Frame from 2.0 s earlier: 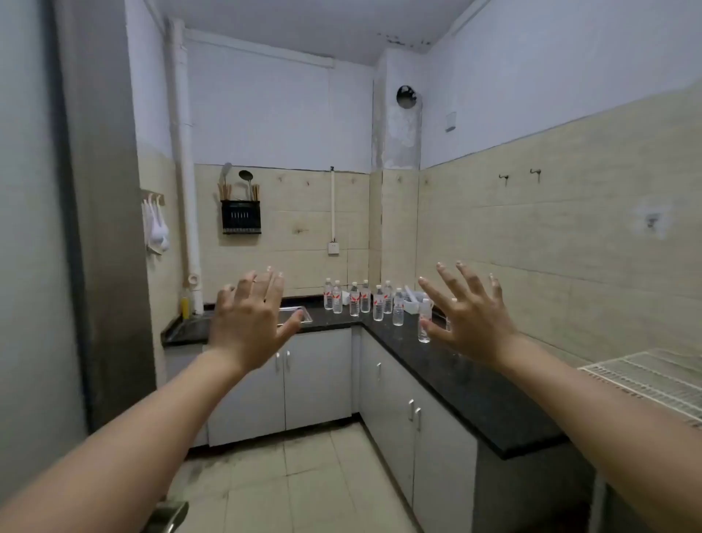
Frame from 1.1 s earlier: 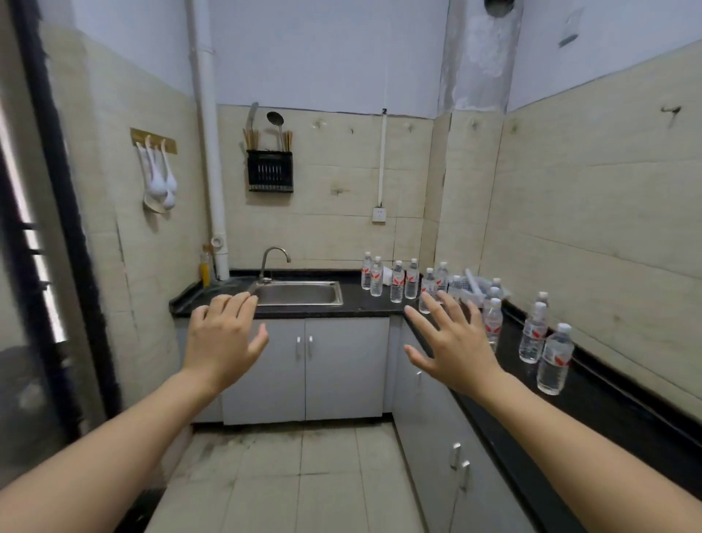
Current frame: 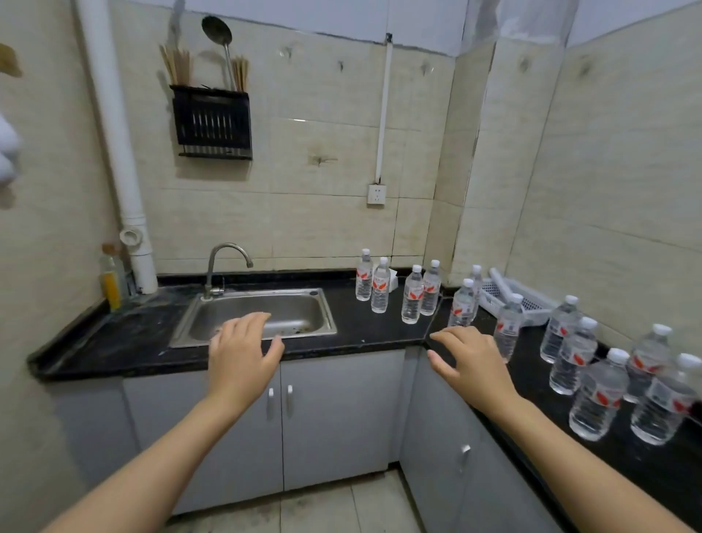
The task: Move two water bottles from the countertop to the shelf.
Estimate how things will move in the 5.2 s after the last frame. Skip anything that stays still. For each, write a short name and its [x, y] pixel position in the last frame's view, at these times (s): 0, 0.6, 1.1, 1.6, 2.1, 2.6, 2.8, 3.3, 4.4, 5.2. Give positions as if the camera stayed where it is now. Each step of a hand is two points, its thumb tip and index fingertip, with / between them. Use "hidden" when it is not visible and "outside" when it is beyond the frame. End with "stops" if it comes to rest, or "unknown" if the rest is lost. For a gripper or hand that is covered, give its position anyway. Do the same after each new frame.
clear water bottle with red label: [364, 276] [364, 276] [364, 276] [364, 276] [362, 281] [345, 292] [346, 294] [414, 317] hidden hidden
clear water bottle with red label: [381, 287] [381, 287] [381, 287] [381, 286] [383, 282] [377, 297] [378, 301] [448, 368] hidden hidden
left hand: [278, 333]/[266, 317] [294, 302]/[291, 297] [326, 299]/[324, 294] [367, 285]/[349, 269] [371, 285]/[360, 285] [353, 294]/[347, 295] [352, 301]/[350, 295] [411, 327]/[428, 323] unknown
right hand: [429, 356]/[430, 349] [361, 318]/[365, 309] [357, 310]/[367, 305] [369, 285]/[392, 278] [372, 281]/[390, 276] [368, 295]/[382, 288] [368, 299]/[385, 291] [436, 360]/[468, 353] unknown

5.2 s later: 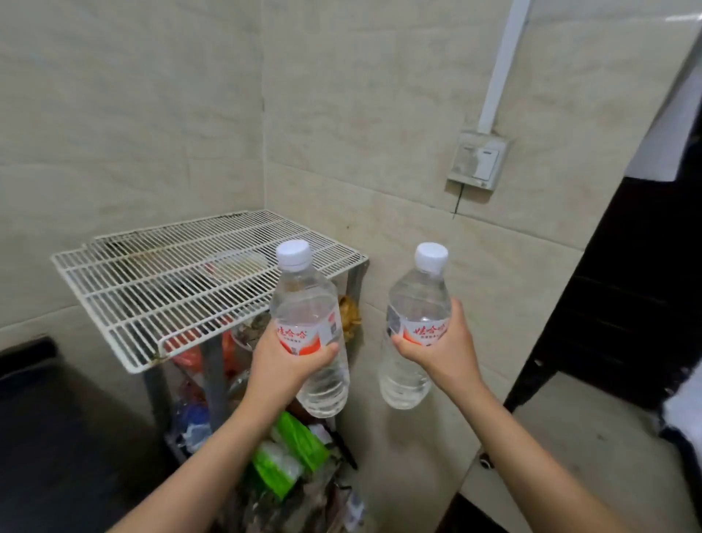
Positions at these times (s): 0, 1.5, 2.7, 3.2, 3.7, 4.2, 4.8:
clear water bottle with red label: [309, 330] [152, 178] [248, 171] [249, 172] [249, 172] hidden hidden
clear water bottle with red label: [416, 327] [262, 169] [267, 174] [267, 174] [267, 174] hidden hidden
left hand: [339, 351]/[320, 312] [172, 184]/[149, 187] [261, 176]/[237, 176] [251, 200]/[213, 186] [171, 225]/[135, 212] outside unknown
right hand: [392, 338]/[425, 297] [249, 170]/[261, 157] [281, 205]/[283, 198] [280, 206]/[277, 202] [247, 217]/[240, 217] [197, 255]/[159, 261] unknown

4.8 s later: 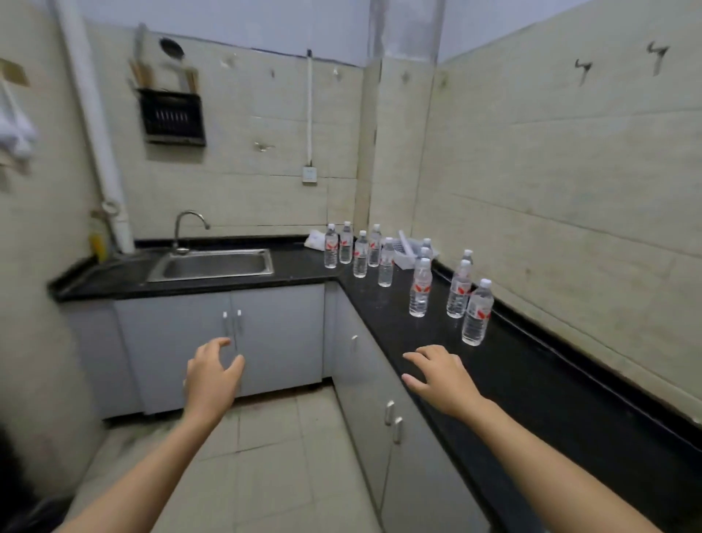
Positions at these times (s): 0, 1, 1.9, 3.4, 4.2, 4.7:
clear water bottle with red label: [346, 243] [346, 243] [346, 243] [346, 243] [338, 249] [341, 265]
left hand: [237, 356]/[227, 341] [198, 280]/[193, 274] [253, 249]/[253, 246] [328, 247]/[327, 249] [321, 252]/[321, 247] [326, 255]/[329, 249]
right hand: [402, 371]/[401, 348] [302, 286]/[306, 280] [303, 258]/[311, 256] [334, 243]/[354, 240] [327, 248]/[340, 247] [331, 265]/[343, 262]

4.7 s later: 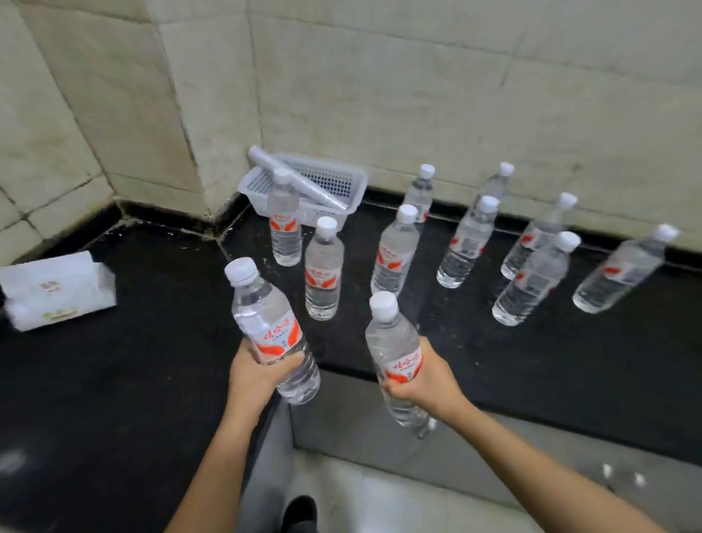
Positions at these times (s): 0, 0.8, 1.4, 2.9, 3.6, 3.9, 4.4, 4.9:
clear water bottle with red label: [272, 330] outside outside outside outside outside outside outside
clear water bottle with red label: [397, 358] outside outside outside outside outside outside outside
left hand: [301, 357]/[281, 329] outside outside outside outside outside outside outside
right hand: [382, 384]/[398, 349] outside outside outside outside outside outside outside

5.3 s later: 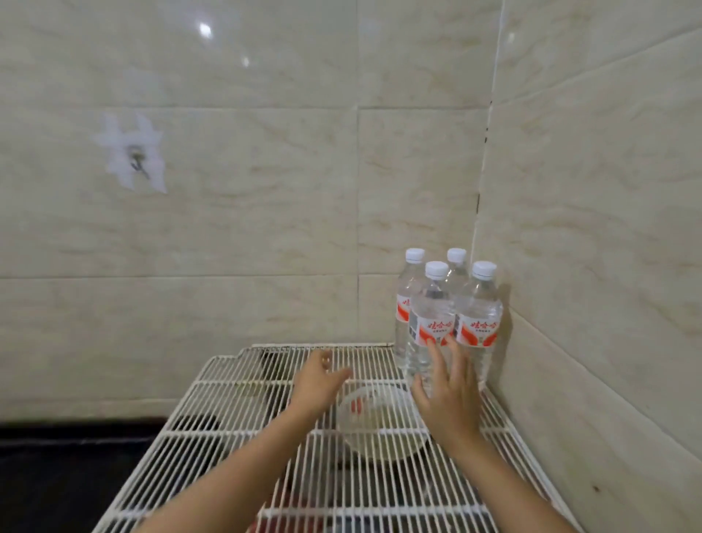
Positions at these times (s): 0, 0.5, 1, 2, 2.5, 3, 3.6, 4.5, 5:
left hand: [349, 369]/[332, 354] outside unknown
right hand: [420, 371]/[431, 339] [118, 496]/[122, 468] unknown

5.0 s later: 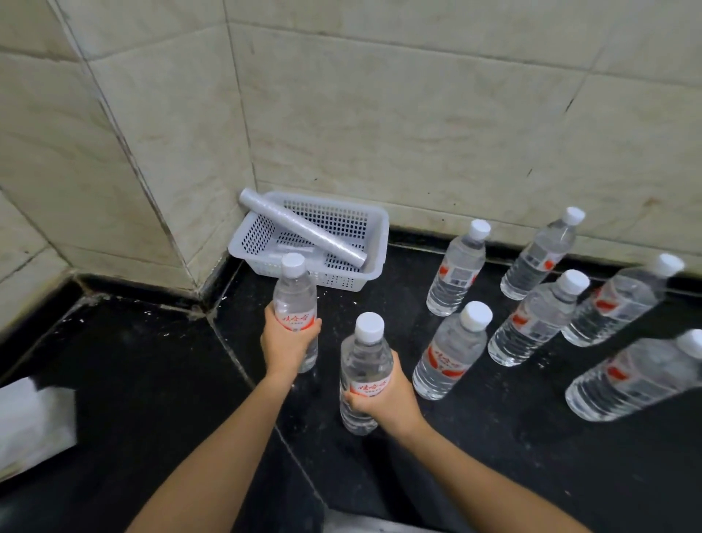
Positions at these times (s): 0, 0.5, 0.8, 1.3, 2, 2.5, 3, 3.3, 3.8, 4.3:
clear water bottle with red label: [294, 313] [311, 444] outside outside outside outside outside outside outside outside
clear water bottle with red label: [364, 374] [444, 455] outside outside outside outside outside hidden outside outside
left hand: [322, 322]/[288, 302] [347, 457]/[307, 420] outside/[454, 519] outside outside outside unknown
right hand: [340, 396]/[362, 352] [423, 487]/[443, 423] outside outside outside outside unknown

